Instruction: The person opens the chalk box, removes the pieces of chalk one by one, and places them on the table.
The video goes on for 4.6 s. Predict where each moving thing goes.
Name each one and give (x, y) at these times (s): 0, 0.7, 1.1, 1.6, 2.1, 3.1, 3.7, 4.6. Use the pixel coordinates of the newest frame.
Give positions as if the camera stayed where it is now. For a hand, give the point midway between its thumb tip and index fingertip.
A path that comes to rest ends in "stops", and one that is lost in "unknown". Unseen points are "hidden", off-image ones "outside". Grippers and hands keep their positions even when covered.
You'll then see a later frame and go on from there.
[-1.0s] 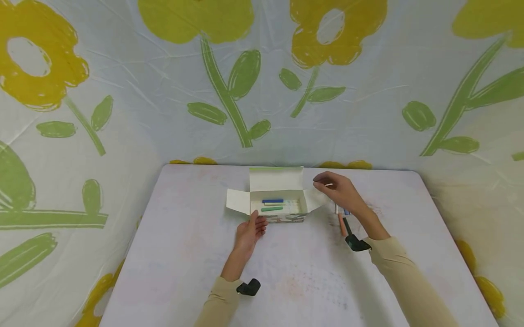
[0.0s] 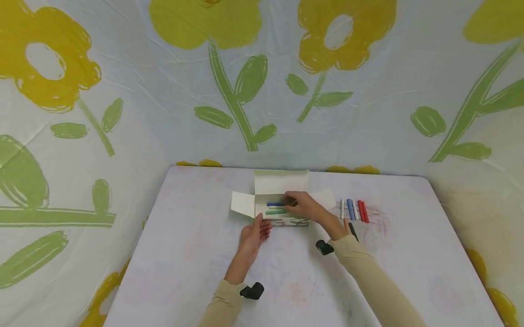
light green chalk: (276, 212) (276, 212) (274, 212) (281, 206) (295, 198) (343, 197) (361, 213) (361, 231)
right hand: (290, 206) (282, 214) (282, 212) (290, 208) (304, 200) (352, 200) (370, 217) (371, 234)

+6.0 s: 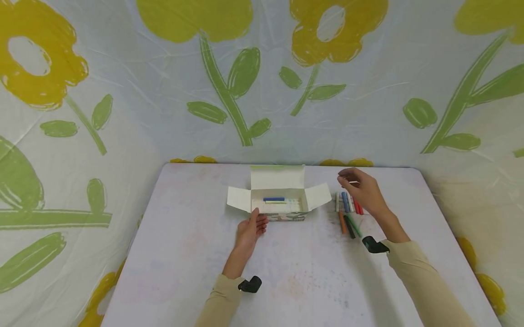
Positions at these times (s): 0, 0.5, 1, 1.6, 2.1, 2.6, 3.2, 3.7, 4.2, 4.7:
pale yellow chalk: (276, 203) (276, 203) (276, 203) (276, 203) (276, 203) (276, 203) (276, 201) (275, 200) (289, 191) (308, 188)
right hand: (348, 178) (321, 178) (303, 187) (290, 202) (292, 203) unknown

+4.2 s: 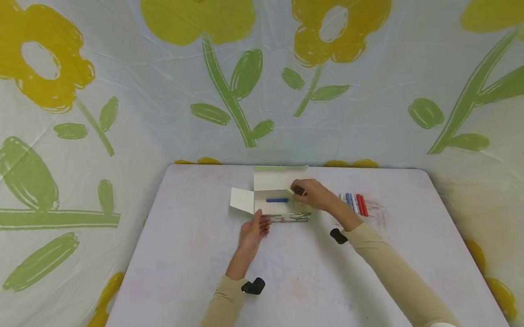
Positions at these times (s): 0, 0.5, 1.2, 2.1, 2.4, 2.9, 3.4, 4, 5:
pale yellow chalk: (292, 192) (310, 188) (345, 191) (367, 219) (365, 225) stops
right hand: (300, 195) (318, 190) (354, 193) (376, 220) (374, 224) (373, 220) (367, 199) (348, 182) (310, 185)

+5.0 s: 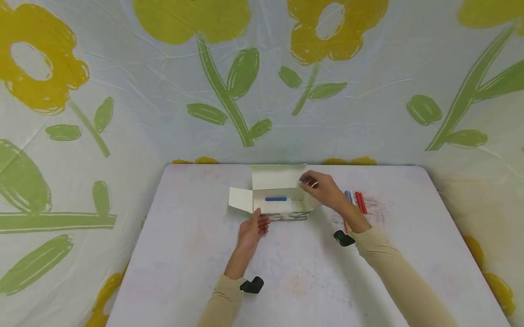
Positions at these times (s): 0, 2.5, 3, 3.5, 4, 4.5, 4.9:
dark blue chalk: (276, 198) hidden (270, 202) (280, 199) (289, 193) (304, 188) (318, 184)

